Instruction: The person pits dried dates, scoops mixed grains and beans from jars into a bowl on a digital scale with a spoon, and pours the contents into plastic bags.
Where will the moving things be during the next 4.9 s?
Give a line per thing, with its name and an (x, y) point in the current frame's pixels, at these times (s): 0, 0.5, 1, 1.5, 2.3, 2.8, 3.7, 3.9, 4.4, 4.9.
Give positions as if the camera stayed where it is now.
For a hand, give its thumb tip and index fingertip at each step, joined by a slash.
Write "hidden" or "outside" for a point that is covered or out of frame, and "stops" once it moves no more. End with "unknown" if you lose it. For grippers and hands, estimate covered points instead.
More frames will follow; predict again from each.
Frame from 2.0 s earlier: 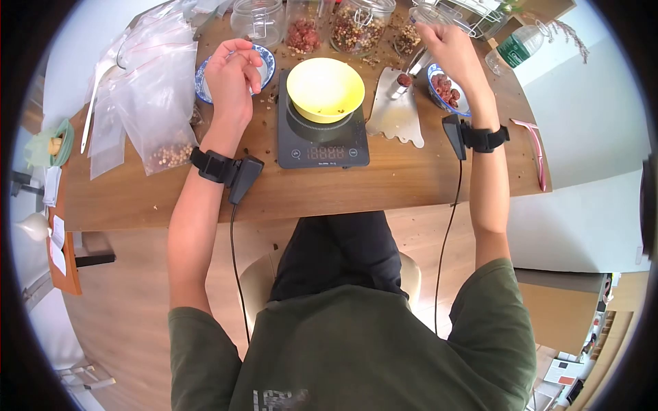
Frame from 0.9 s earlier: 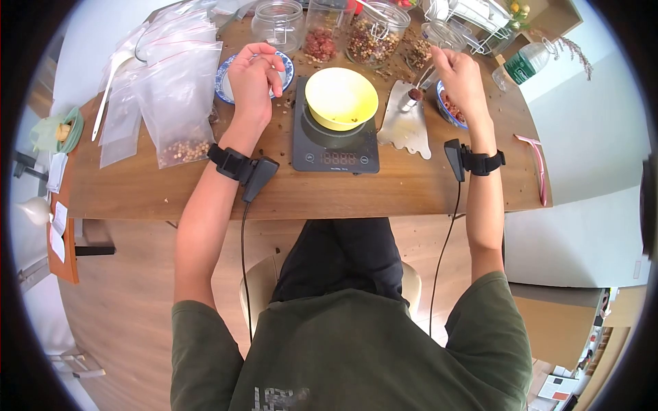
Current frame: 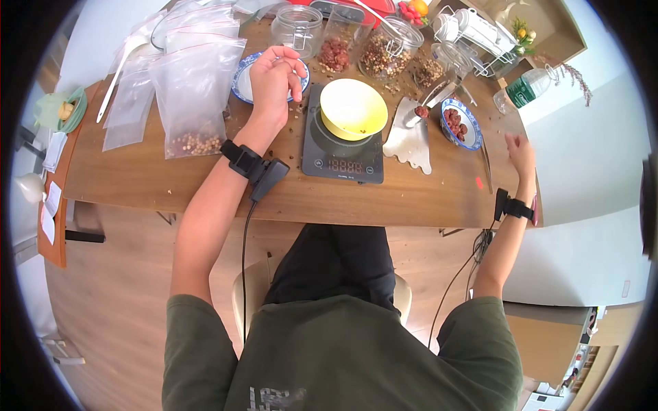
dried red date: (421, 111) (421, 111) (421, 111) (421, 111) (386, 100) (339, 124) stops
metal tweezers: (486, 160) (487, 155) (486, 132) (450, 124) (428, 115) (402, 114) (517, 138) (510, 154) (493, 160) (489, 159)
right hand: (504, 137)/(510, 143) (487, 163)/(493, 168) (494, 145)/(498, 143) (462, 135)/(464, 132) (443, 131)/(444, 124) (418, 128)/(421, 120) (519, 148)/(519, 147) (510, 158)/(511, 159) (496, 166)/(497, 167) (488, 167)/(491, 169)

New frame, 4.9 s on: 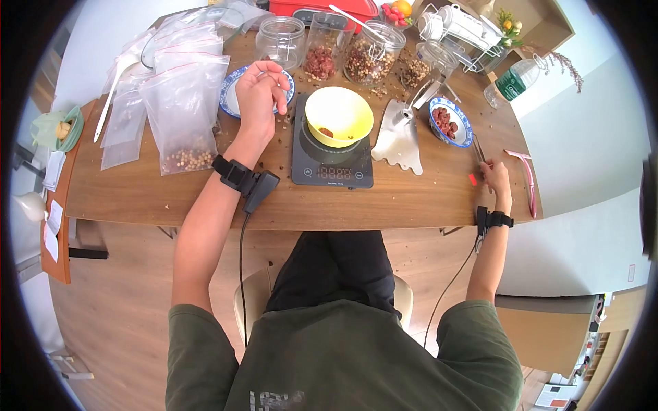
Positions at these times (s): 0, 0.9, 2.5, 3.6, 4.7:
white long-handled measuring spoon: (356, 21) (356, 21) (486, 17) (462, 61) (479, 50)
right hand: (482, 163)/(485, 165) (487, 72)/(491, 70) (487, 23)/(486, 34) (482, 59)/(478, 59) (518, 72)/(511, 68)

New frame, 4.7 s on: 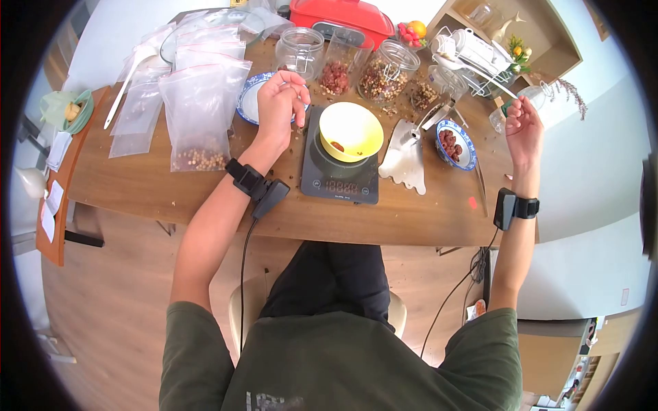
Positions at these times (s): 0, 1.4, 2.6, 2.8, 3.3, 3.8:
white long-handled measuring spoon: (489, 78) (478, 77) (476, 88) (482, 89) (485, 80) (411, 109)
right hand: (524, 101)/(518, 97) (494, 65)/(487, 73) (502, 96)/(496, 95) (510, 101)/(505, 99) (520, 95)/(514, 95) (449, 97)/(437, 107)

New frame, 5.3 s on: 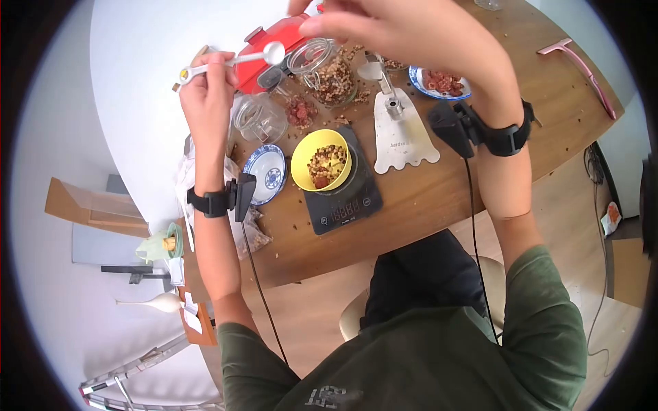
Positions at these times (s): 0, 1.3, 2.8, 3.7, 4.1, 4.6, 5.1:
white long-handled measuring spoon: (234, 62) (275, 67) (249, 145) (285, 60) (260, 70) (234, 128) (253, 156)
left hand: (221, 56)/(235, 59) (250, 71)/(267, 65) (225, 150)/(245, 142) (278, 53)/(293, 56) (233, 78)/(249, 71) (201, 141)/(218, 130) (236, 160)/(256, 152)
right hand: (298, 41)/(301, 38) (342, 7)/(350, 5) unknown

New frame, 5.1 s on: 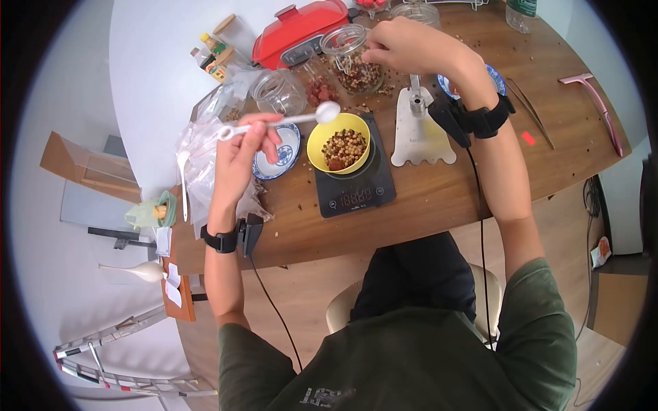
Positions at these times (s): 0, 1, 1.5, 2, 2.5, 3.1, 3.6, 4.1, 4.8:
white long-handled measuring spoon: (282, 121) (301, 52) (297, 58) stops
clear plastic zip bag: hidden (176, 225) (176, 225) (176, 225) (173, 212) (116, 240) (201, 182) (271, 169) (280, 228)
left hand: (262, 123)/(282, 120) (273, 64)/(283, 61) (155, 158)/(157, 142) (213, 210)/(199, 211) (204, 213)/(202, 220) (163, 216)/(166, 223) (243, 223)/(238, 230) (276, 234)/(270, 239) (271, 256)/(266, 170)
right hand: (367, 52)/(381, 51) (363, 58)/(388, 55) (365, 54)/(393, 53) (367, 54)/(389, 51) (367, 55)/(389, 52) (365, 54)/(391, 52) (306, 98)/(297, 78) (304, 136)/(295, 132) (304, 201)/(309, 194)

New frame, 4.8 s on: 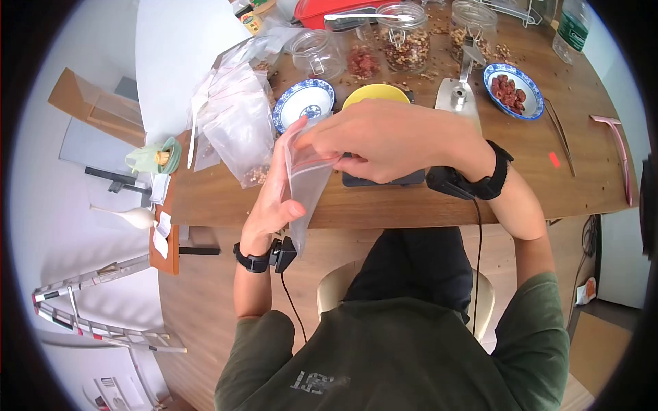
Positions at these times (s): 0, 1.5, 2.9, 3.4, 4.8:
dried red date: (366, 132) (366, 132) (363, 117) (341, 106) hidden
yellow bowl: (376, 95) (376, 114) (352, 99) (316, 86) (355, 80)
clear plastic zip bag: (306, 185) (297, 156) (332, 158) (330, 152) (156, 198)
left hand: (301, 210)/(302, 121) (320, 166)/(269, 107) (365, 154)/(311, 105) (361, 138)/(289, 107) (225, 141)/(186, 158)
right hand: (343, 159)/(351, 152) (400, 98)/(416, 93) (372, 74)/(379, 73) (344, 87)/(327, 63) (384, 50)/(381, 44)

